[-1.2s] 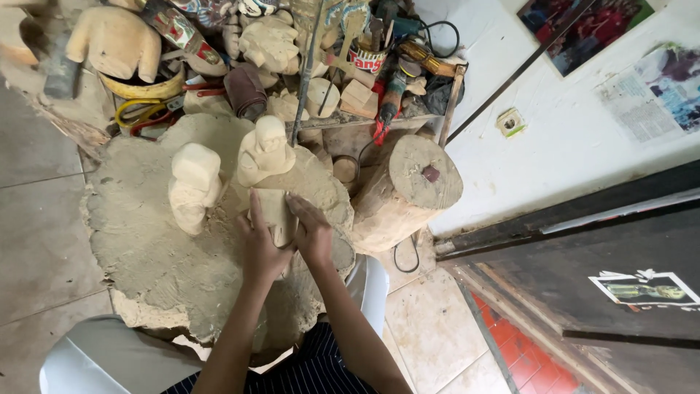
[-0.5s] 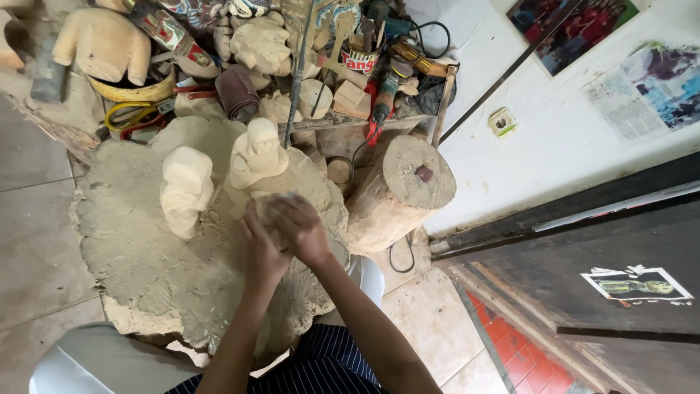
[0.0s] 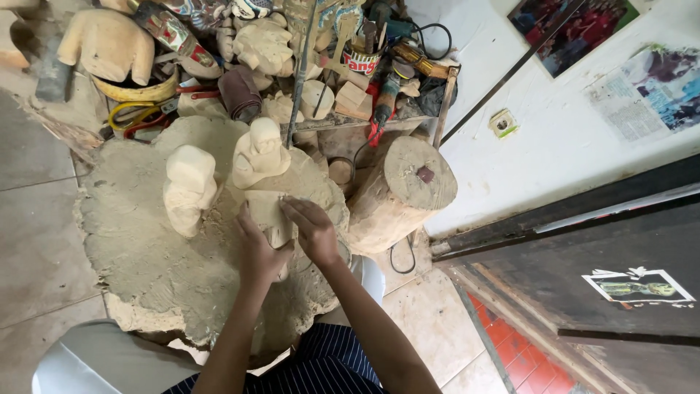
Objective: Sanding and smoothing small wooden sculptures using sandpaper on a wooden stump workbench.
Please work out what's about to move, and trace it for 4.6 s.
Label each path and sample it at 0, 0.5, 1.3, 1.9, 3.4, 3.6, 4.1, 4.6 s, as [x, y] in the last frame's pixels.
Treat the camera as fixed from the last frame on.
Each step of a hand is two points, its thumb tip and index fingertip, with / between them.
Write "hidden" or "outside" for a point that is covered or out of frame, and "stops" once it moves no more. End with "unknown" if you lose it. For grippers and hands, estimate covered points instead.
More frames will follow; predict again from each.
flat tapered wooden carving: [270, 221] [259, 225] [253, 225] [252, 224] [264, 232] stops
small piece of sandpaper: [284, 204] [275, 219] [266, 230] [273, 203] [295, 226] [295, 222] [276, 202] [275, 199]
left hand: [292, 243]/[246, 202] [280, 242]/[222, 200] [274, 248]/[209, 209] [277, 244]/[208, 208] [274, 198]/[257, 195] [274, 191]/[258, 195] [262, 179]/[254, 198] [259, 181]/[252, 195]
right hand: [289, 213]/[278, 206] [284, 229]/[269, 224] [282, 237]/[261, 231] [282, 216]/[267, 208] [302, 232]/[294, 219] [300, 226]/[292, 214] [281, 213]/[273, 197] [282, 213]/[274, 192]

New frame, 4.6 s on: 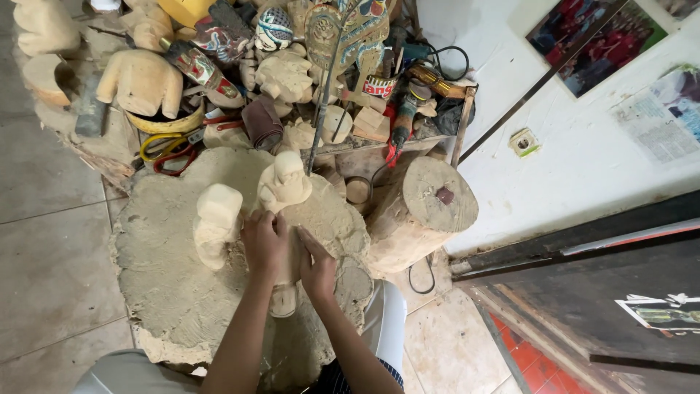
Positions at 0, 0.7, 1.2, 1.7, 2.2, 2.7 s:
small piece of sandpaper: [299, 233] [296, 232] [306, 269] stops
left hand: [282, 215]/[276, 229] [278, 216]/[275, 225] [281, 218]/[278, 226] [292, 253]/[284, 222] [292, 264]/[288, 232] [291, 288]/[282, 253]
right hand: [306, 247]/[298, 227] [303, 249]/[293, 232] [304, 285]/[295, 269] stops

